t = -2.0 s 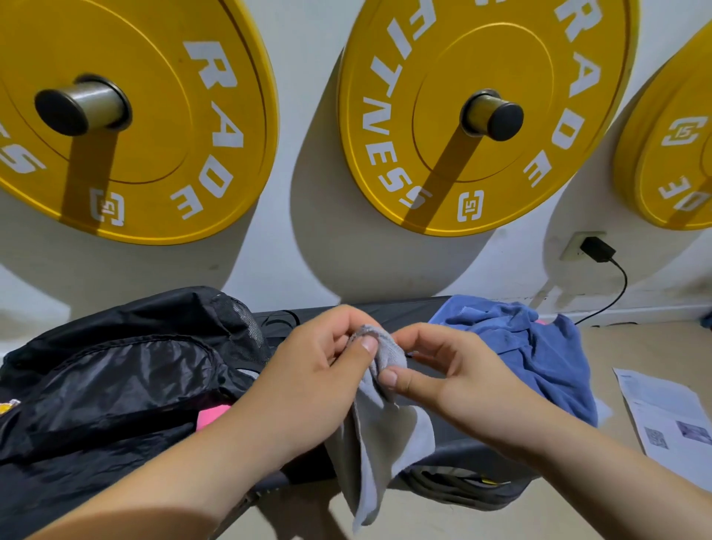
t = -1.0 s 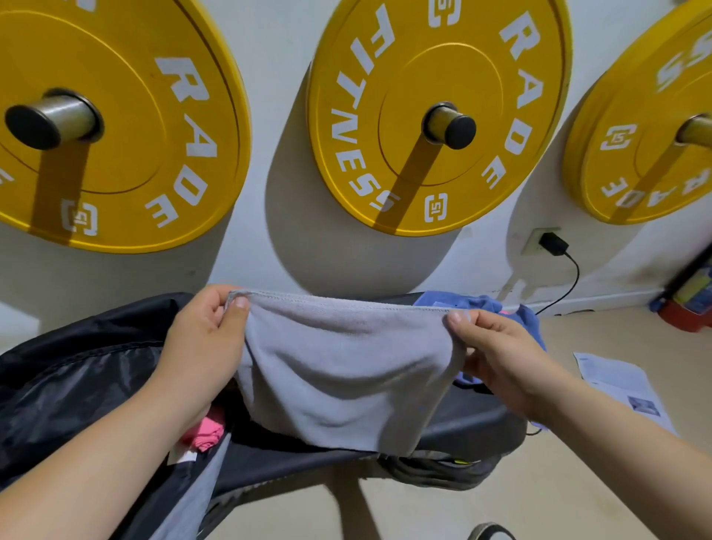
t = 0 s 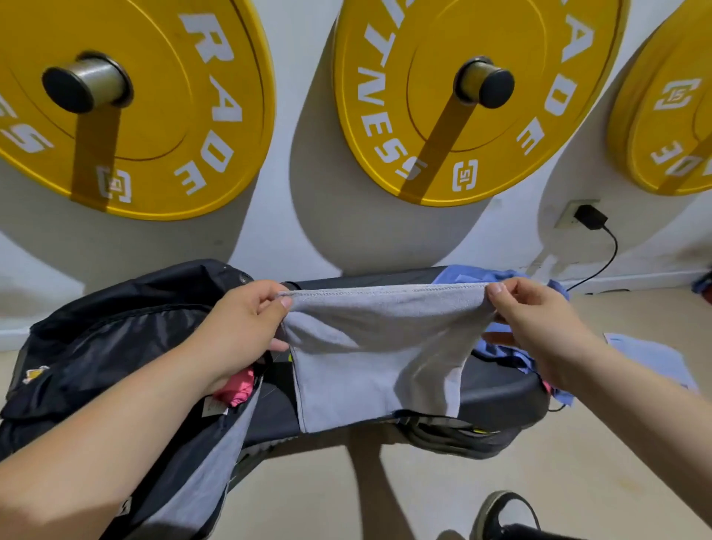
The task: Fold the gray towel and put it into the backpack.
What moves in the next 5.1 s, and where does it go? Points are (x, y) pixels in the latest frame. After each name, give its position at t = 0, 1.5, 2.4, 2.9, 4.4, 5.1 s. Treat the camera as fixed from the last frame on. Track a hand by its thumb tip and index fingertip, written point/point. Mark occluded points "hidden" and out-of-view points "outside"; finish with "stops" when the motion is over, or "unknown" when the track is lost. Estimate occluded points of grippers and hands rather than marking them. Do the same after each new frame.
gray towel: (380, 351) (359, 335) (361, 352) (358, 356) (367, 334) (363, 345)
left hand: (287, 296)/(295, 310) (284, 311)/(297, 309) (298, 354)/(299, 359) (303, 342)/(300, 335) (349, 397)/(352, 394) (333, 388)/(333, 390)
right hand: (490, 283)/(489, 308) (429, 282)/(429, 285) (423, 325)/(436, 335) (398, 318)/(398, 320) (379, 402)/(392, 383) (396, 382)/(401, 380)

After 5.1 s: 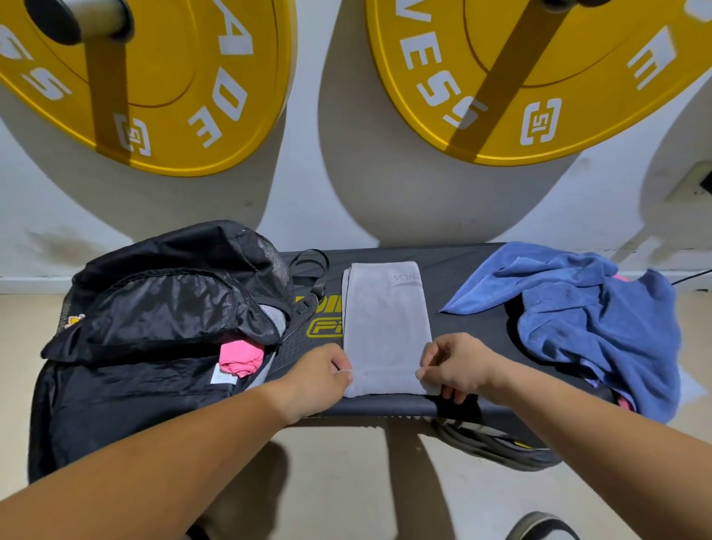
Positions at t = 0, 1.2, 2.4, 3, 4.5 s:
gray towel: (386, 328) (382, 333) (375, 335) (381, 361) (379, 358)
left hand: (348, 372)/(347, 375) (344, 385)/(355, 384) (338, 387)/(353, 376) (340, 368)/(341, 375) (354, 354)/(355, 352)
right hand: (420, 376)/(426, 374) (413, 359)/(423, 357) (411, 384)/(414, 360) (407, 351)/(420, 358) (403, 338)/(415, 352)

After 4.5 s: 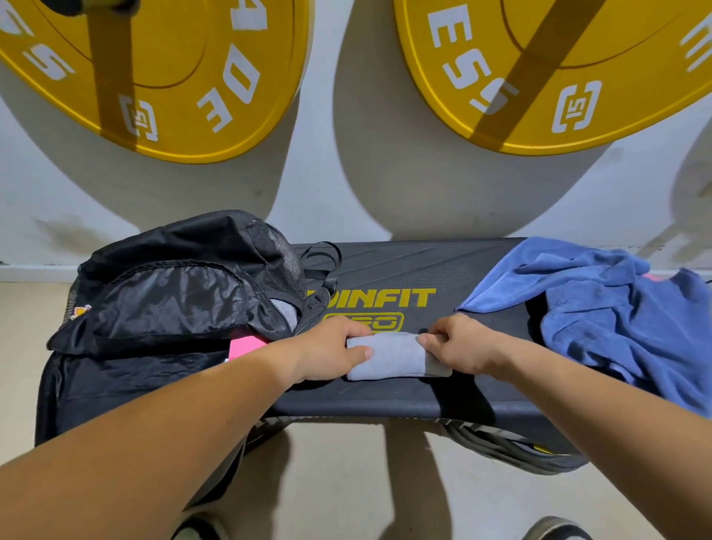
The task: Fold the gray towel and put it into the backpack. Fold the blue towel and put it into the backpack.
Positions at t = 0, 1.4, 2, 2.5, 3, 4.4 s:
gray towel: (395, 356) (170, 397) (175, 385) (211, 331) (221, 344) (210, 350)
black and gray backpack: (178, 340) (171, 338) (181, 353) (187, 343) (195, 346) (193, 315)
left hand: (369, 352)/(369, 349) (122, 433)/(139, 390) (155, 415)/(167, 412) (198, 336)/(201, 331) (210, 338)/(208, 341) (403, 311)/(411, 315)
right hand: (420, 336)/(433, 352) (226, 324)/(230, 309) (218, 299)/(231, 297) (214, 288)/(224, 289) (224, 312)/(242, 304) (510, 317)/(498, 296)

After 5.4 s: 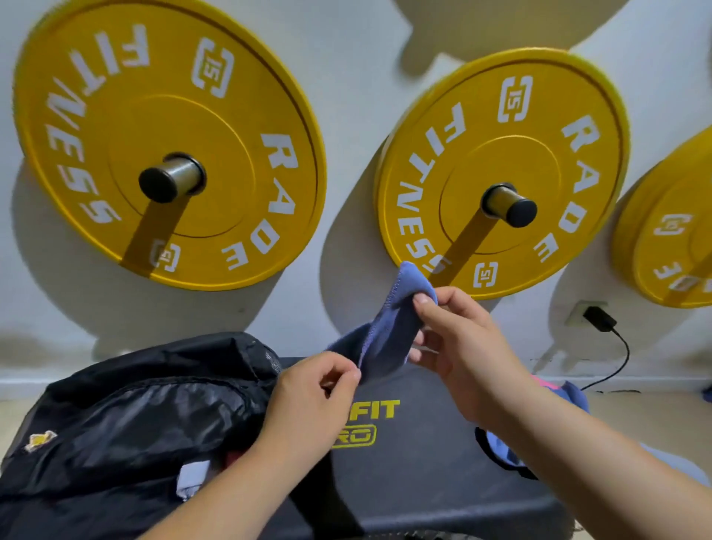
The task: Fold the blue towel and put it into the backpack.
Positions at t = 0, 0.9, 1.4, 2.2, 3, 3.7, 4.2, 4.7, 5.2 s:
blue towel: (389, 328) (370, 498) (388, 492) (407, 508) (386, 460) (384, 505) (381, 523) (394, 471) (378, 445)
left hand: (353, 373)/(357, 377) (404, 422)/(416, 430) (349, 458)/(330, 449) (409, 436)/(410, 437) (321, 388)/(317, 396) (405, 408)/(404, 427) (418, 433)/(410, 452) (413, 376)/(420, 386) (324, 345)/(334, 360)
right hand: (415, 298)/(419, 308) (399, 443)/(393, 426) (543, 383)/(545, 399) (419, 426)/(423, 426) (474, 373)/(482, 406) (419, 409)/(416, 421) (423, 429)/(406, 443) (412, 436)/(420, 420) (456, 436)/(480, 439)

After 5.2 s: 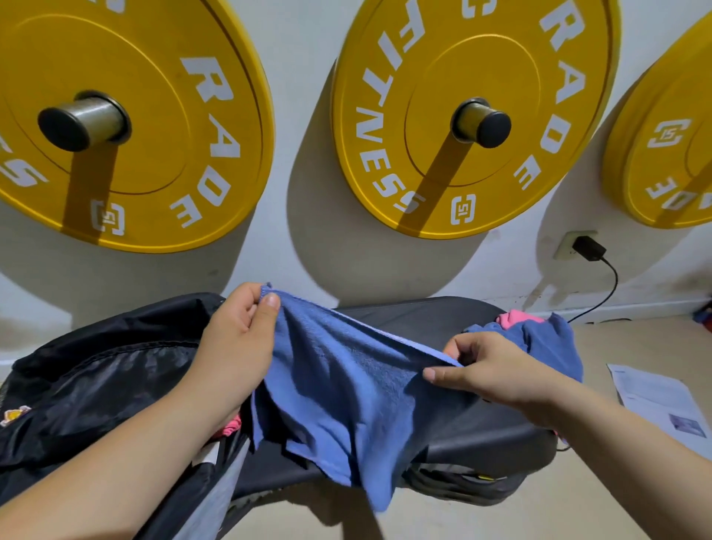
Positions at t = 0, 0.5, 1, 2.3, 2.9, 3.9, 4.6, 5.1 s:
blue towel: (350, 390) (358, 395) (361, 397) (392, 379) (380, 412) (368, 451) (366, 380) (382, 410)
left hand: (274, 293)/(286, 308) (276, 306)/(280, 326) (280, 310)/(286, 328) (259, 287)/(274, 303) (280, 337)/(287, 353) (369, 364)/(387, 375) (338, 304)/(346, 302) (321, 329)/(331, 339)
right hand: (424, 374)/(448, 375) (480, 377)/(466, 378) (471, 386)/(480, 376) (494, 300)/(493, 311) (466, 328)/(479, 343) (375, 356)/(381, 375) (406, 349)/(384, 342) (410, 322)/(391, 333)

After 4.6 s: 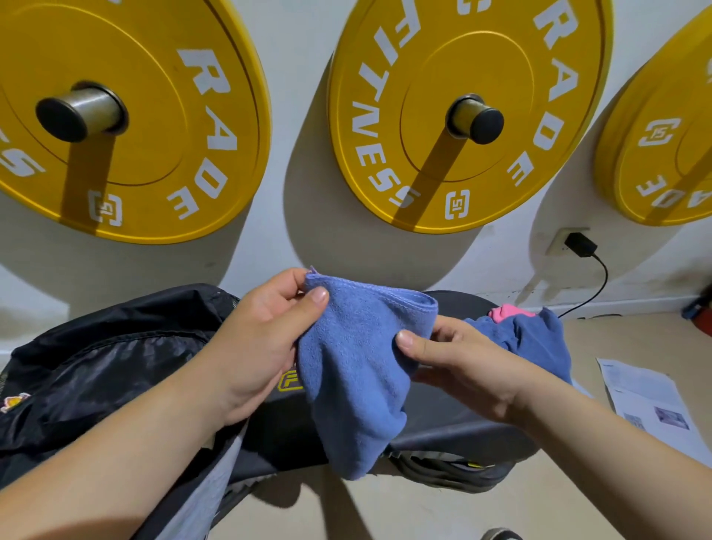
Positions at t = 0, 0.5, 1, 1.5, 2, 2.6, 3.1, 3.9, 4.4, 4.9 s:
blue towel: (358, 367) (373, 396) (347, 406) (348, 370) (350, 351) (349, 352) (347, 348) (351, 365) (347, 369) (346, 367)
left hand: (331, 294)/(339, 293) (316, 319)/(325, 328) (309, 348)/(312, 352) (316, 307)/(319, 308) (343, 409)/(337, 408) (327, 410)/(331, 407) (337, 405)/(340, 382) (321, 436)/(325, 436) (314, 412)/(328, 411) (323, 429)/(324, 419)
right hand: (397, 338)/(377, 332) (401, 313)/(383, 323) (386, 344)/(391, 351) (370, 313)/(367, 306) (358, 396)/(367, 394) (349, 421)/(364, 400) (362, 387)/(365, 384) (382, 422)/(385, 417) (380, 398)/(381, 399) (372, 398)/(383, 396)

